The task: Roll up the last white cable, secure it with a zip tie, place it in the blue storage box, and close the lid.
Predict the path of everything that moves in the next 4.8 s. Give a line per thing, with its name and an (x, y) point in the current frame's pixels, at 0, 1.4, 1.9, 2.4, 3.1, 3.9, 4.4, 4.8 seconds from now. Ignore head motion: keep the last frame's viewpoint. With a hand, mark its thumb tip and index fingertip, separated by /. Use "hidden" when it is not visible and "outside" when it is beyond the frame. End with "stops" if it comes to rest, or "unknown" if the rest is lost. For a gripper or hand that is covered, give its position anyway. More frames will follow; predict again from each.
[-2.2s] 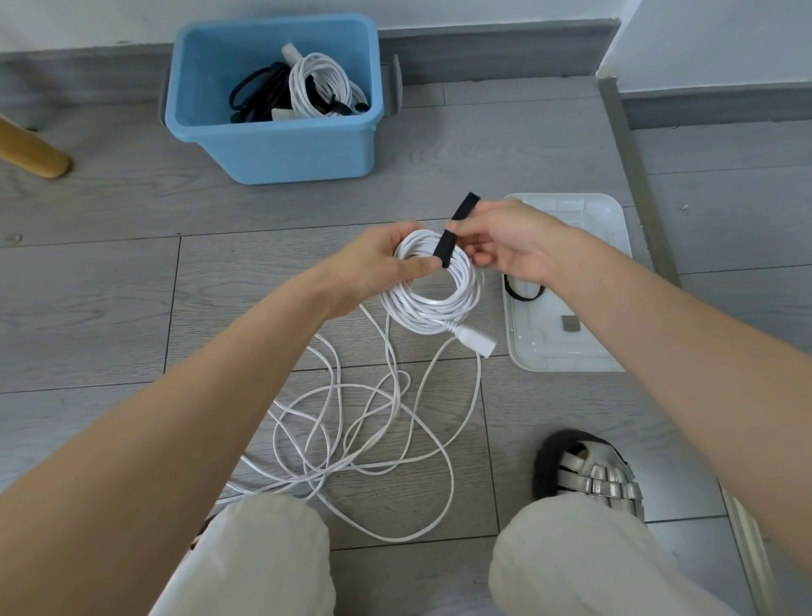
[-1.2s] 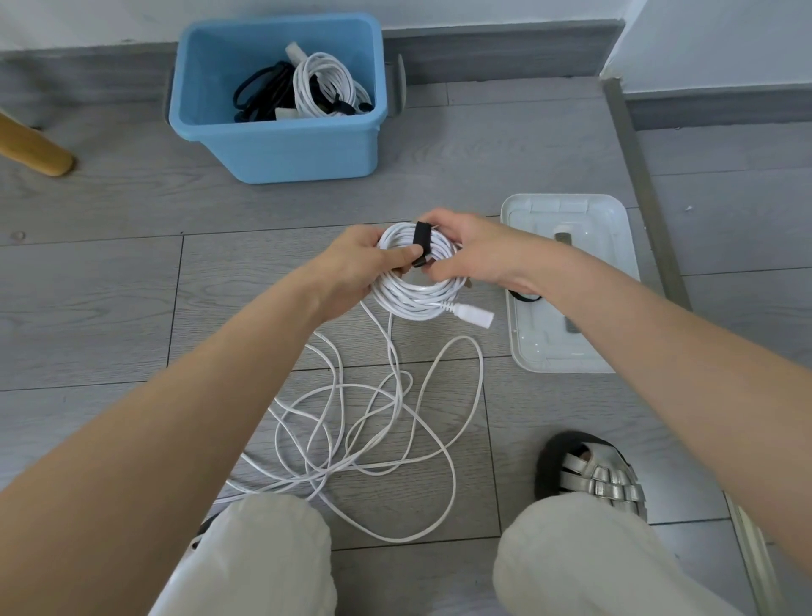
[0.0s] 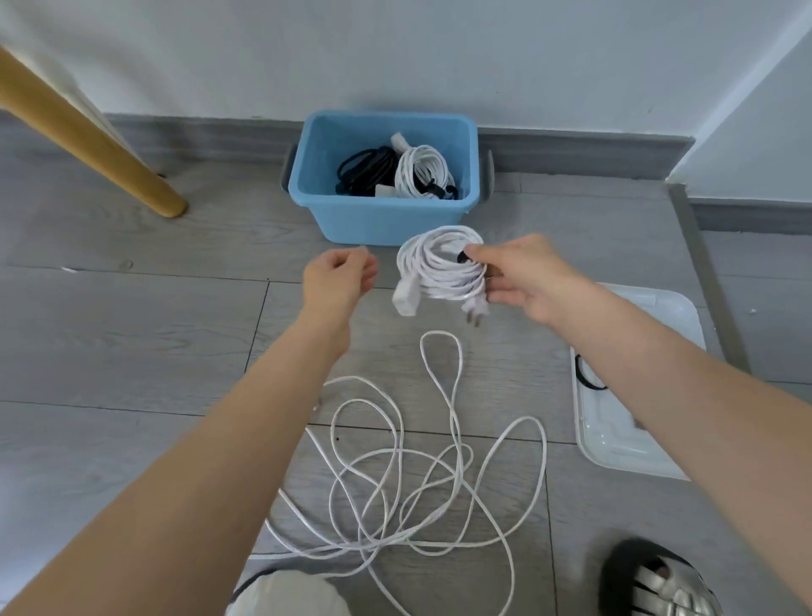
coiled white cable: (440, 267) (339, 170) stops
long white extension cable: (406, 483) (406, 461) (390, 488) (377, 506) hidden hidden hidden hidden
left hand: (366, 250)/(374, 257) (349, 394)/(353, 350) (329, 379)/(310, 397) (387, 138)/(424, 188) unknown
right hand: (459, 251)/(463, 258) (458, 300)/(453, 303) (307, 425)/(312, 365) (242, 208)/(361, 206) unknown

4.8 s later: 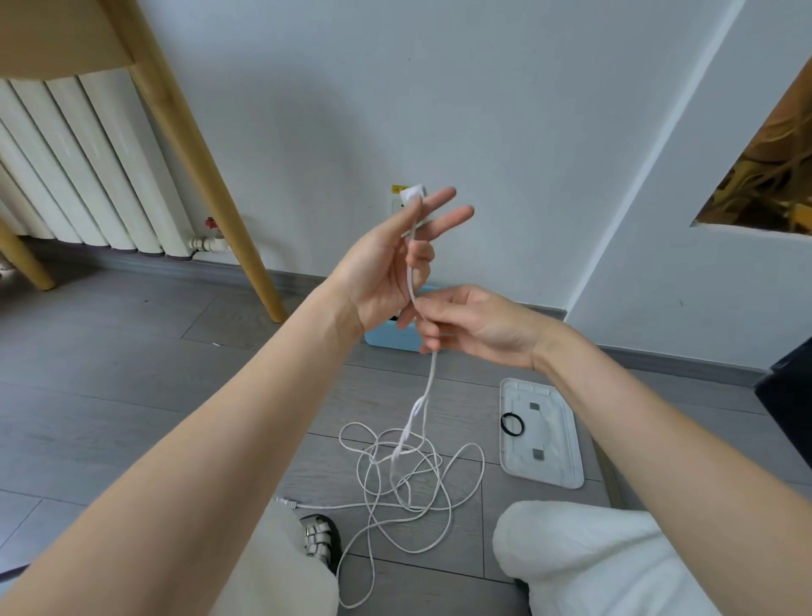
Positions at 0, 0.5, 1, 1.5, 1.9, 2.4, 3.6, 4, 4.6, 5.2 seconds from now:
long white extension cable: (406, 451) (413, 458) (413, 440) (418, 452) (416, 455) (419, 450) (421, 445) (425, 446) (413, 435) (422, 447)
left hand: (424, 203)/(458, 202) (430, 307)/(458, 323) (425, 237)/(441, 231) (438, 229)/(472, 222) (429, 336)/(445, 345) (306, 258)/(322, 269) (345, 204)/(364, 195) (296, 242)/(307, 229) (406, 206)/(432, 195) (412, 315)/(428, 327)
right hand: (411, 307)/(402, 331) (452, 301)/(472, 313) (420, 286)/(413, 306) (444, 336)/(454, 352) (461, 324)/(471, 342) (547, 220)/(550, 247) (496, 264)/(471, 259) (523, 205)/(510, 226) (410, 313)/(408, 337) (483, 272)/(515, 278)

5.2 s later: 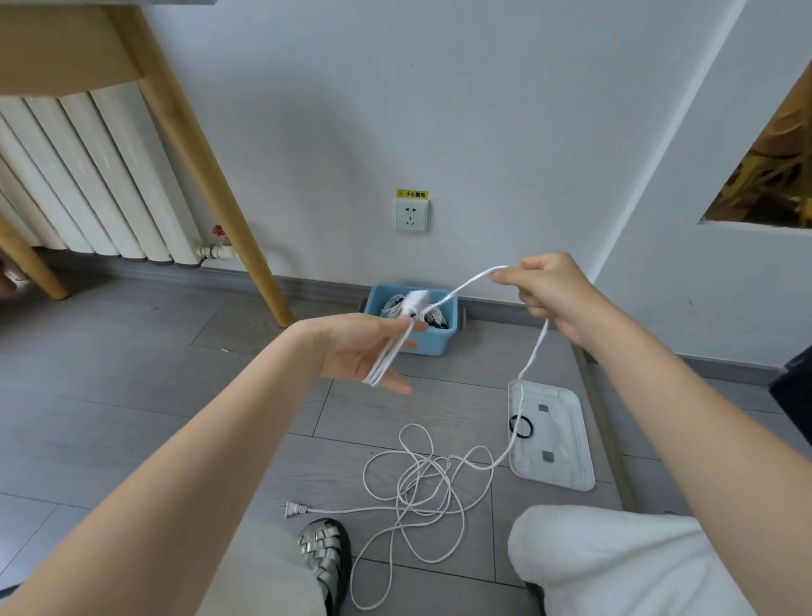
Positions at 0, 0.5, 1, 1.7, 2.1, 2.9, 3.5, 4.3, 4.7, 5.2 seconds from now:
long white extension cable: (431, 451) (428, 447) (426, 444) (427, 434) (428, 422) (417, 379) (417, 382) (395, 381) (351, 305) (420, 300)
left hand: (419, 319)/(435, 331) (371, 248)/(385, 245) (453, 330)/(477, 347) (362, 218)/(393, 214) (456, 323)/(488, 353) (360, 221)/(401, 228) (399, 316)/(417, 335) (428, 323)/(453, 360) (375, 287)/(360, 286) (439, 248)/(485, 268)
right hand: (489, 276)/(521, 280) (424, 312)/(400, 330) (458, 310)/(493, 323) (413, 345)/(447, 367) (472, 325)/(504, 320) (419, 377)/(455, 406) (446, 280)/(457, 297) (455, 322)/(505, 315) (449, 267)/(485, 293) (446, 330)/(501, 346)

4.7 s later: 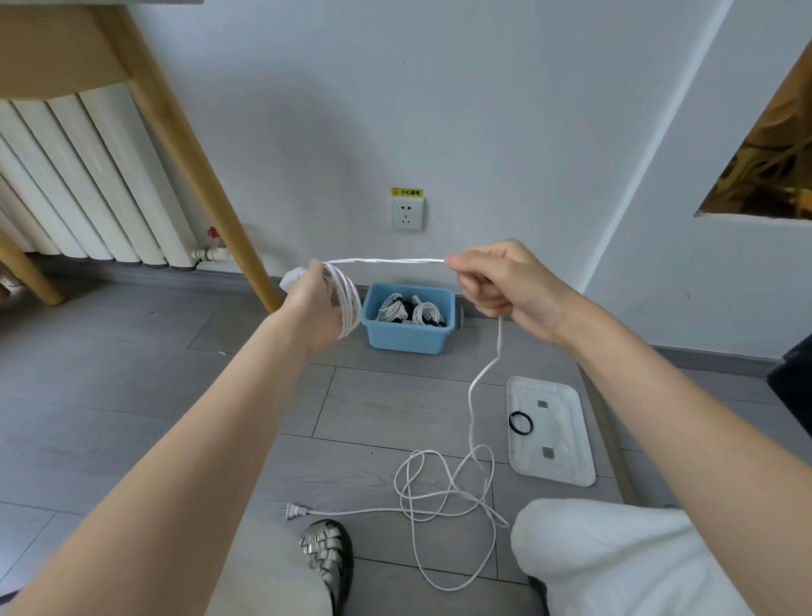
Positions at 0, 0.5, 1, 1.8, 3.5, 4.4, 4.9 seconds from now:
long white extension cable: (345, 305) (415, 298) (403, 327) (402, 362) (347, 323) (364, 353) (374, 274)
left hand: (369, 286)/(354, 285) (433, 245)/(479, 265) (398, 287)/(428, 304) (441, 317)/(464, 362) (335, 281)/(364, 288) (376, 319)/(385, 344) (363, 234)/(409, 238)
right hand: (443, 264)/(480, 289) (442, 328)/(497, 343) (441, 267)/(465, 305) (442, 287)/(460, 317) (424, 321)/(404, 331) (461, 290)/(499, 303) (413, 381)/(446, 401)

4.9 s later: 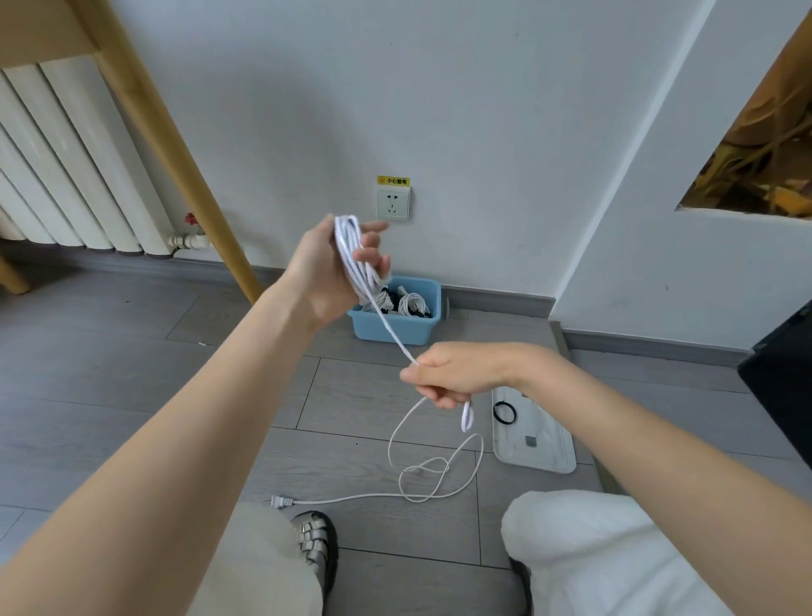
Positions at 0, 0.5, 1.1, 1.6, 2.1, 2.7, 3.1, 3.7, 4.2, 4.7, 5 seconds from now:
long white extension cable: (359, 263) (390, 360) (358, 297) (406, 324) (351, 326) (359, 283) (388, 354) (357, 270) (398, 320) (389, 336) (346, 304)
left hand: (348, 221)/(396, 226) (430, 321)/(432, 375) (352, 261)/(360, 272) (444, 274)/(481, 338) (365, 292)/(371, 312) (360, 235)/(412, 266) (423, 310)/(429, 364) (325, 228)/(369, 232) (439, 272)/(476, 344) (414, 288)/(428, 340) (339, 266)/(366, 277)
right hand: (399, 372)/(432, 392) (453, 311)/(466, 316) (403, 303)/(426, 334) (401, 359)/(431, 360) (402, 282)/(387, 296) (393, 339)/(453, 342) (419, 322)/(448, 324) (388, 347)/(403, 375) (425, 332)/(442, 341) (428, 264)/(441, 283) (399, 288)/(375, 302)

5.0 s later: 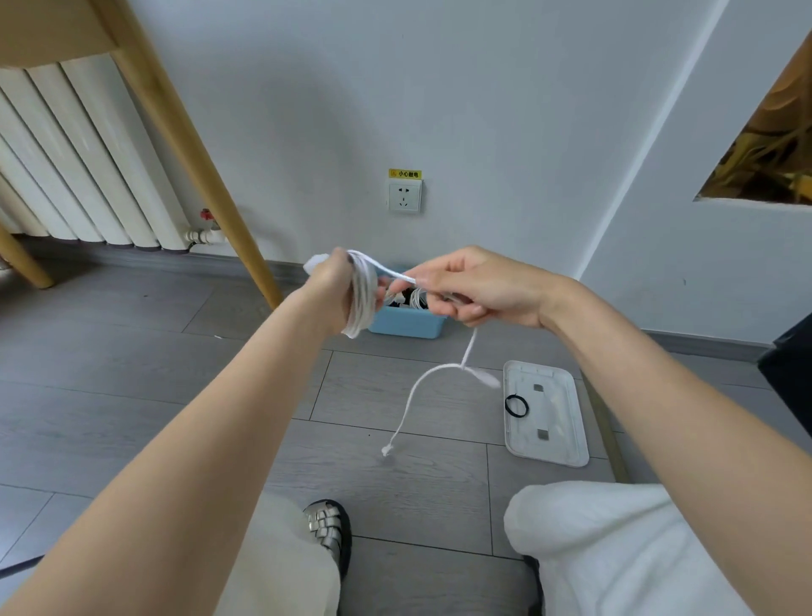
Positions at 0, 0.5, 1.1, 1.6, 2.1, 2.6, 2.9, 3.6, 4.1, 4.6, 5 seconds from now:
long white extension cable: (360, 295) (391, 321) (345, 286) (377, 256) (300, 265) (389, 260) (409, 326) (383, 294) (384, 289) (381, 329) (379, 297)
left hand: (353, 258)/(380, 269) (429, 276)/(454, 336) (364, 245)/(386, 283) (349, 193)/(408, 214) (265, 227)/(304, 225) (376, 203)/(412, 217) (456, 276)/(466, 340) (379, 248)/(413, 272) (388, 201)/(449, 274) (403, 264)/(412, 332) (412, 260)/(417, 284)
right hand: (413, 279)/(390, 293) (422, 318)/(475, 323) (415, 340)/(372, 302) (415, 355)/(406, 350) (459, 319)/(471, 337) (384, 338)/(392, 358) (394, 371)/(420, 372) (449, 241)/(434, 254) (400, 344)/(459, 347) (434, 299)/(428, 310) (393, 319)/(396, 321)

